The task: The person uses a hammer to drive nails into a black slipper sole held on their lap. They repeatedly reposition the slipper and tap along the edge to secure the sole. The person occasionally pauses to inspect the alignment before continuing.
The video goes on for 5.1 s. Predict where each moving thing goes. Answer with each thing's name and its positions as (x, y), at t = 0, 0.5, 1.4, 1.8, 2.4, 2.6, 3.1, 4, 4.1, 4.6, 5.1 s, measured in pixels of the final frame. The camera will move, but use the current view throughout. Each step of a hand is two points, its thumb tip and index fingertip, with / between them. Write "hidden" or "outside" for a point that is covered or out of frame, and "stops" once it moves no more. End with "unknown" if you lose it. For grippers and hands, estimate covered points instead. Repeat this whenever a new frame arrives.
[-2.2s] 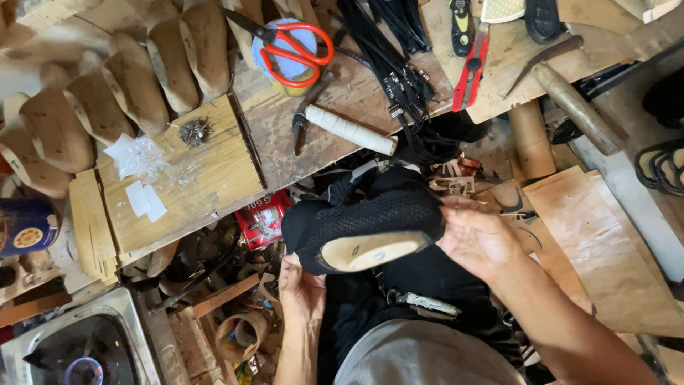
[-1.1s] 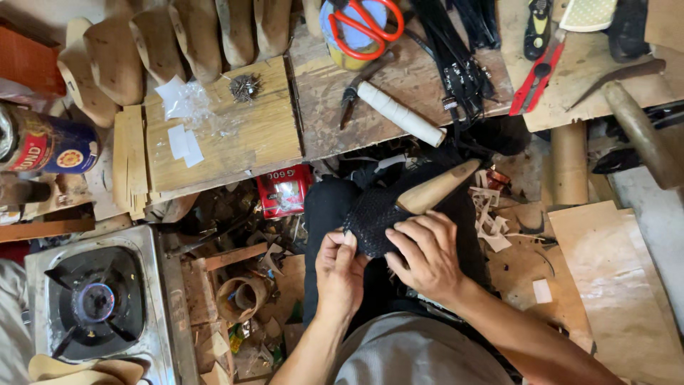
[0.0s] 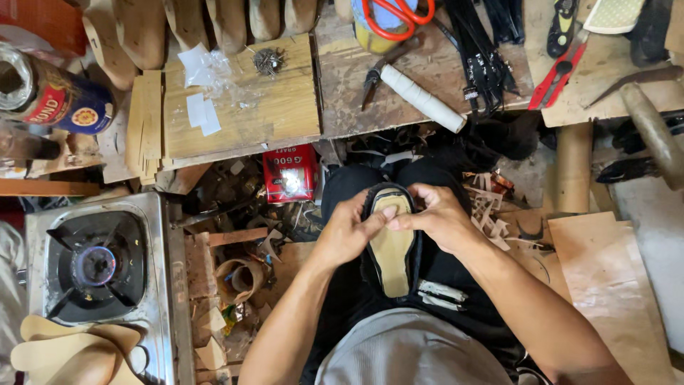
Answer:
black mesh slipper on wooden last: (391, 241) (346, 235) (374, 265) (363, 276) (364, 298) (339, 300) (326, 296) (356, 293) (357, 298) (358, 302) (351, 292)
lasting pliers with white-wrapped handles: (438, 294) (392, 293) (416, 259) (407, 270) (413, 290) (381, 279) (367, 279) (395, 282) (395, 284) (386, 286) (444, 353)
left hand: (393, 213)/(396, 199) (349, 186)/(354, 178) (378, 241)/(380, 218) (360, 258)/(364, 235) (363, 289)/(368, 263) (344, 277)/(347, 249) (329, 275)/(337, 251) (356, 274)/(372, 251) (365, 269)/(375, 254) (355, 277)/(364, 253) (342, 277)/(350, 245)
right hand: (382, 222)/(384, 202) (374, 283)/(391, 264) (407, 270)/(399, 243) (395, 282)/(397, 281) (400, 301)/(416, 314) (372, 291)/(373, 277) (356, 293)/(363, 286) (392, 295)/(402, 292) (392, 296)/(404, 295) (373, 292)/(378, 296) (386, 308)/(381, 300)

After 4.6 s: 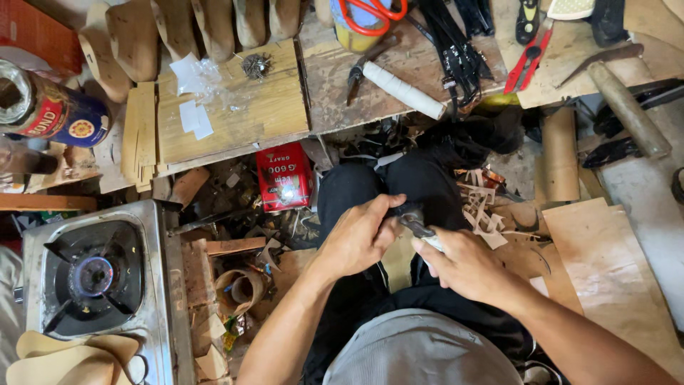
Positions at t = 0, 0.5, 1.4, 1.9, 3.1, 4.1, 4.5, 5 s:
black mesh slipper on wooden last: (399, 255) (388, 244) (354, 205) (384, 202) (371, 236) (401, 277) (388, 281) (373, 284)
lasting pliers with white-wrapped handles: (427, 237) (522, 298) (440, 283) stops
left hand: (392, 225)/(402, 197) (377, 227)/(384, 190) (317, 174)/(304, 138) (320, 195)/(345, 176) (329, 217)/(338, 203) (370, 234)/(376, 225) (347, 235)/(344, 239) (333, 231)/(334, 234)
right hand: (414, 244)/(418, 251) (438, 252)/(429, 246) (444, 231)/(431, 225) (420, 240)/(429, 205) (418, 318)/(425, 271) (419, 222)/(421, 222) (410, 229)/(413, 230) (391, 226)/(394, 225)

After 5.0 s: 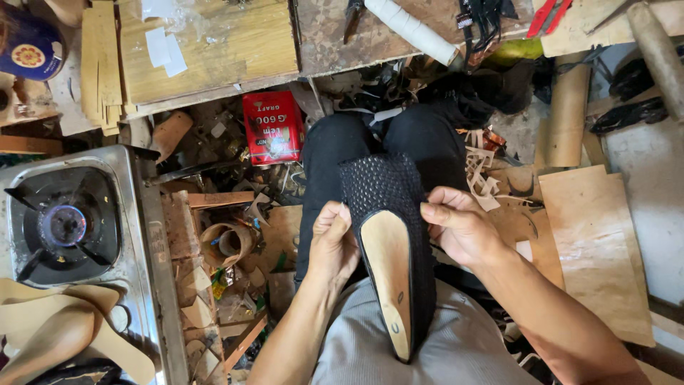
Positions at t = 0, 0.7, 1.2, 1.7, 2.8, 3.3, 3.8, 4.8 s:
black mesh slipper on wooden last: (389, 251) (390, 250) (356, 220) (345, 126) (358, 158) (356, 158) (363, 157) (354, 165)
lasting pliers with white-wrapped handles: (456, 252) (456, 252) (456, 252) (421, 246) (418, 139) (413, 152) (423, 164) (456, 192)
left hand: (349, 196)/(350, 199) (342, 184)/(442, 211) (312, 175)/(384, 178) (358, 96)/(341, 81) (403, 173)/(387, 141) (388, 177)/(383, 148) (394, 179)/(386, 148) (414, 176)/(400, 153)
right hand: (411, 193)/(413, 192) (402, 192)/(397, 192) (390, 167)/(386, 165) (408, 256)/(414, 231) (396, 145)/(401, 156) (414, 167)/(423, 165) (409, 162)/(404, 169) (446, 187)/(435, 198)

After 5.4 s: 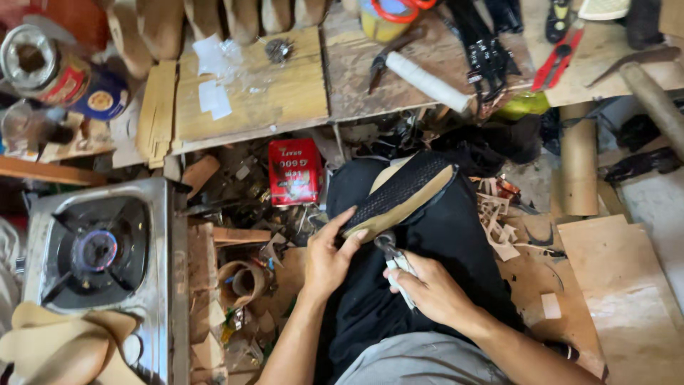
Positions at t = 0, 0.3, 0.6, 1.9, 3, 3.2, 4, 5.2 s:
black mesh slipper on wooden last: (398, 196) (400, 208) (405, 219) (406, 210) (406, 186) (408, 185) (412, 188) (410, 195)
lasting pliers with white-wrapped handles: (398, 265) (394, 274) (409, 288) (398, 265) (402, 241) (403, 234) (407, 234) (468, 206)
left hand: (360, 236)/(352, 212) (361, 256)/(356, 237) (368, 271)/(367, 257) (370, 252)/(365, 238) (372, 224)/(372, 200) (372, 221)/(370, 201) (381, 216)/(375, 207) (374, 222)/(371, 198)
right hand: (397, 272)/(390, 268) (400, 278)/(391, 262) (410, 296)/(406, 266) (395, 268)/(396, 247) (407, 250)/(396, 240) (406, 246)/(402, 230) (415, 248)/(417, 242) (450, 204)/(451, 198)

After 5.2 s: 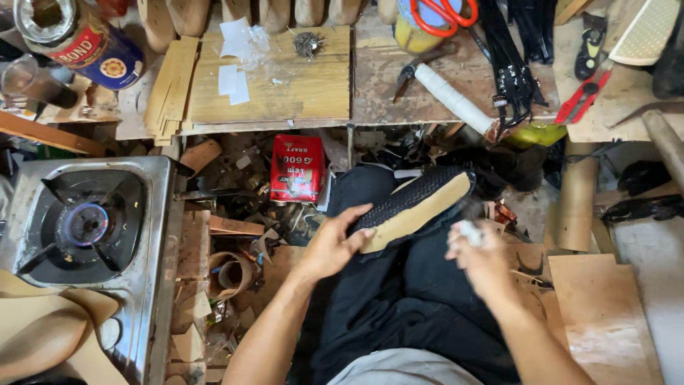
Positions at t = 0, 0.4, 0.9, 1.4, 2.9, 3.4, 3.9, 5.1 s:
black mesh slipper on wooden last: (411, 210) (425, 260) (397, 231) (373, 231) (468, 215) (475, 185) (386, 202) (408, 229)
lasting pliers with white-wrapped handles: (470, 229) (493, 226) (482, 283) (459, 301) (495, 259) (495, 259) (465, 273) (588, 216)
left hand: (371, 233)/(371, 208) (362, 260)/(376, 232) (350, 209)/(371, 204) (320, 202)/(348, 200) unknown
right hand: (451, 224)/(452, 218) (494, 235)/(470, 236) (445, 284)/(462, 257) (451, 314)/(454, 282) (481, 256)/(520, 215) (521, 221)/(573, 185) (433, 285)/(443, 243) (542, 262)/(559, 197)

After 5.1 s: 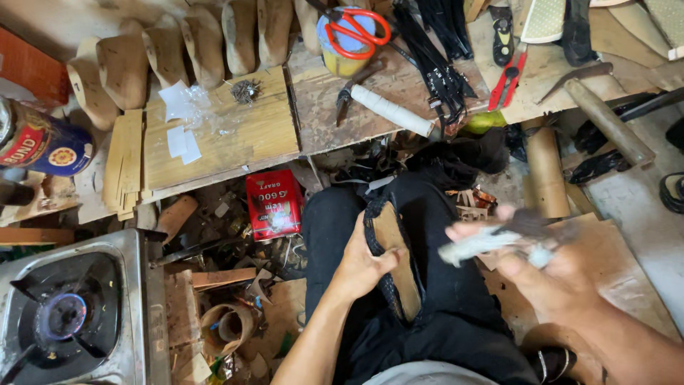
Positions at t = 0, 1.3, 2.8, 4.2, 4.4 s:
black mesh slipper on wooden last: (392, 255) (371, 253) (410, 273) (411, 278) (417, 278)
lasting pliers with white-wrapped handles: (504, 238) (372, 155) (419, 238) (443, 256) (460, 248)
left hand: (401, 252)/(390, 211) (378, 242)/(375, 208) (420, 252)/(405, 205) (420, 238)/(411, 205) (430, 242)/(413, 203)
right hand: (502, 265)/(499, 208) (388, 175)/(399, 173) (451, 247)/(436, 226) (456, 273)/(442, 233) (469, 267)/(446, 237)

